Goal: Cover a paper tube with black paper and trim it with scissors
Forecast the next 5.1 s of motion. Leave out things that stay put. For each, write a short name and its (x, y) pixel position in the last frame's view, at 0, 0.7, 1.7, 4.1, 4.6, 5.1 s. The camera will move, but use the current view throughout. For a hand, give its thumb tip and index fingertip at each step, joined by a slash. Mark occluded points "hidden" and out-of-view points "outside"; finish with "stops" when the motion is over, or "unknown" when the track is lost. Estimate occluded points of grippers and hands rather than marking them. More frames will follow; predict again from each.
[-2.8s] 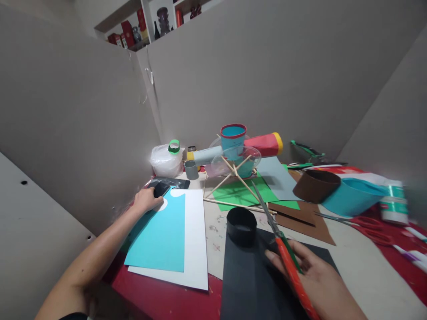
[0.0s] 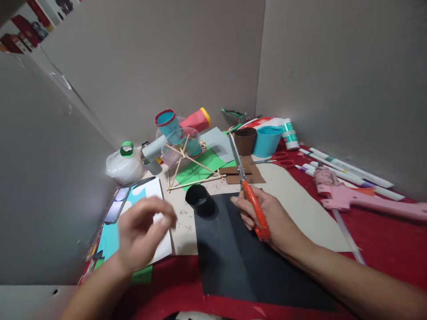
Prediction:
orange and green handled scissors: (246, 185) (243, 186) (240, 188) hidden hidden (223, 247)
black paper tube: (199, 199) (199, 199) (203, 199) (107, 233) (116, 259) (125, 260)
black paper sheet: (250, 253) (250, 253) (253, 251) (144, 196) (144, 192) (140, 183)
left hand: (173, 199)/(174, 197) (194, 192)/(192, 198) (205, 194)/(203, 196) (109, 223)/(118, 222) (111, 228)/(118, 222) (115, 230)/(118, 230)

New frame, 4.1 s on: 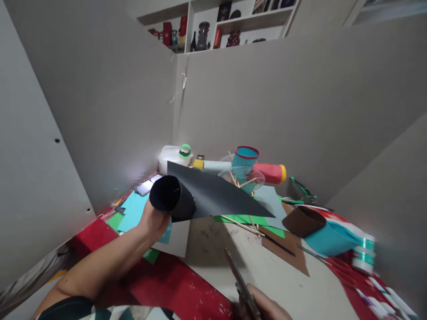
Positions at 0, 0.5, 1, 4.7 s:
orange and green handled scissors: hidden hidden (241, 287) (255, 297)
black paper tube: (171, 197) (172, 220) (179, 226) (185, 250)
black paper sheet: (213, 194) (216, 191) (216, 183) (224, 191)
left hand: (176, 192)/(172, 195) (175, 196)/(176, 195) (176, 200)/(175, 201) (189, 209)/(188, 216)

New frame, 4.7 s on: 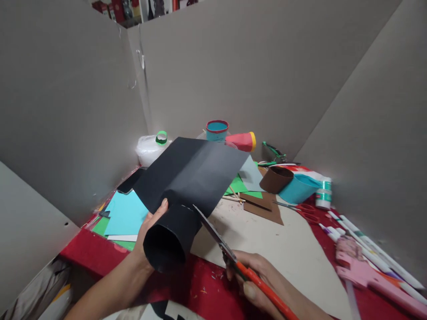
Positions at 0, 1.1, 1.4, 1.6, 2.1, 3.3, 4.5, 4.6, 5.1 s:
orange and green handled scissors: (236, 263) (233, 260) (232, 261) (232, 261) (232, 262) (234, 251) (230, 248) (230, 250) (234, 252)
black paper tube: (171, 239) (178, 245) (176, 244) (174, 244) (175, 244) (184, 226) (187, 222) (182, 225) (179, 229)
black paper sheet: (193, 173) (199, 181) (196, 181) (197, 182) (199, 182) (224, 177) (228, 186) (230, 187) (236, 181)
left hand: (168, 199)/(170, 205) (176, 202)/(182, 206) (177, 201)/(186, 209) (178, 199)/(185, 203) (177, 198)/(183, 200) (176, 191)/(183, 197) (192, 226)/(183, 195) (187, 220)/(180, 194) (185, 216)/(179, 191)
right hand: (243, 289)/(237, 287) (236, 281)/(231, 283) (231, 275)/(236, 286) (229, 273)/(240, 286) (229, 276)/(244, 286) (226, 259)/(236, 275) (223, 254)/(235, 270) (224, 257)/(235, 271) (237, 265)/(235, 273)

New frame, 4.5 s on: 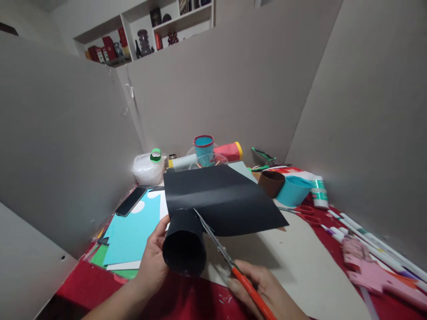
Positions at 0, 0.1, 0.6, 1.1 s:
black paper tube: (184, 243) (180, 245) (177, 250) (177, 252)
black paper sheet: (220, 200) (222, 200) (227, 193) (227, 198)
left hand: (189, 246)/(179, 213) (183, 241)/(177, 212) (181, 236)/(175, 209) (181, 241)/(178, 210)
right hand: (225, 274)/(242, 292) (225, 277)/(242, 293) (237, 286)/(242, 296) (234, 282)/(248, 296)

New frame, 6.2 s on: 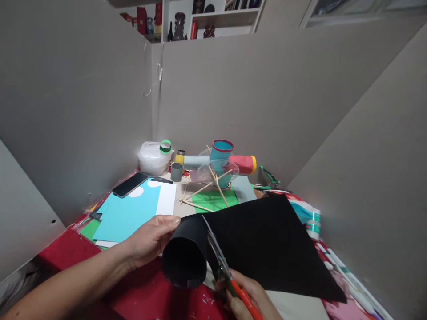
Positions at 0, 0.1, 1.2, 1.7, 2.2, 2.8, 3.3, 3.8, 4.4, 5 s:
orange and green handled scissors: hidden (231, 279) (230, 280) hidden hidden (254, 260) (267, 255) (260, 249) (284, 235) (286, 248)
black paper tube: (186, 252) (186, 253) (179, 249) (176, 247) (177, 253) (190, 260) (230, 256) (239, 271) (262, 261) (254, 253)
black paper sheet: (270, 247) (269, 248) (242, 252) (241, 251) (224, 249) (201, 282) (201, 282) (201, 282) (204, 269) (141, 221)
left hand: (185, 220)/(177, 237) (186, 220)/(178, 237) (186, 216)/(165, 227) (187, 216)/(164, 226) (190, 221)/(166, 229) (198, 228)/(178, 238) (230, 243)/(219, 252) (242, 245)/(220, 253) (199, 232)/(199, 218) (145, 188)/(141, 180)

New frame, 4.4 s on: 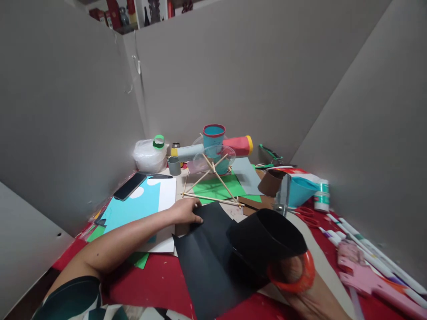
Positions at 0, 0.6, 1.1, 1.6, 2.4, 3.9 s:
orange and green handled scissors: (286, 213) (288, 227) (287, 229) (283, 231) (278, 234) (267, 227)
black paper tube: (267, 243) (256, 236) (242, 254) (218, 246) (231, 239) (240, 244)
black paper sheet: (213, 258) (144, 222) (152, 216) stops
left hand: (202, 223)/(202, 209) (141, 189)/(137, 181) (220, 216)/(241, 243) (228, 220)/(243, 238) (222, 209)/(229, 220) (226, 218)/(235, 222)
right hand: (276, 234)/(256, 215) (268, 231)/(252, 226) (250, 235)/(257, 234) unknown

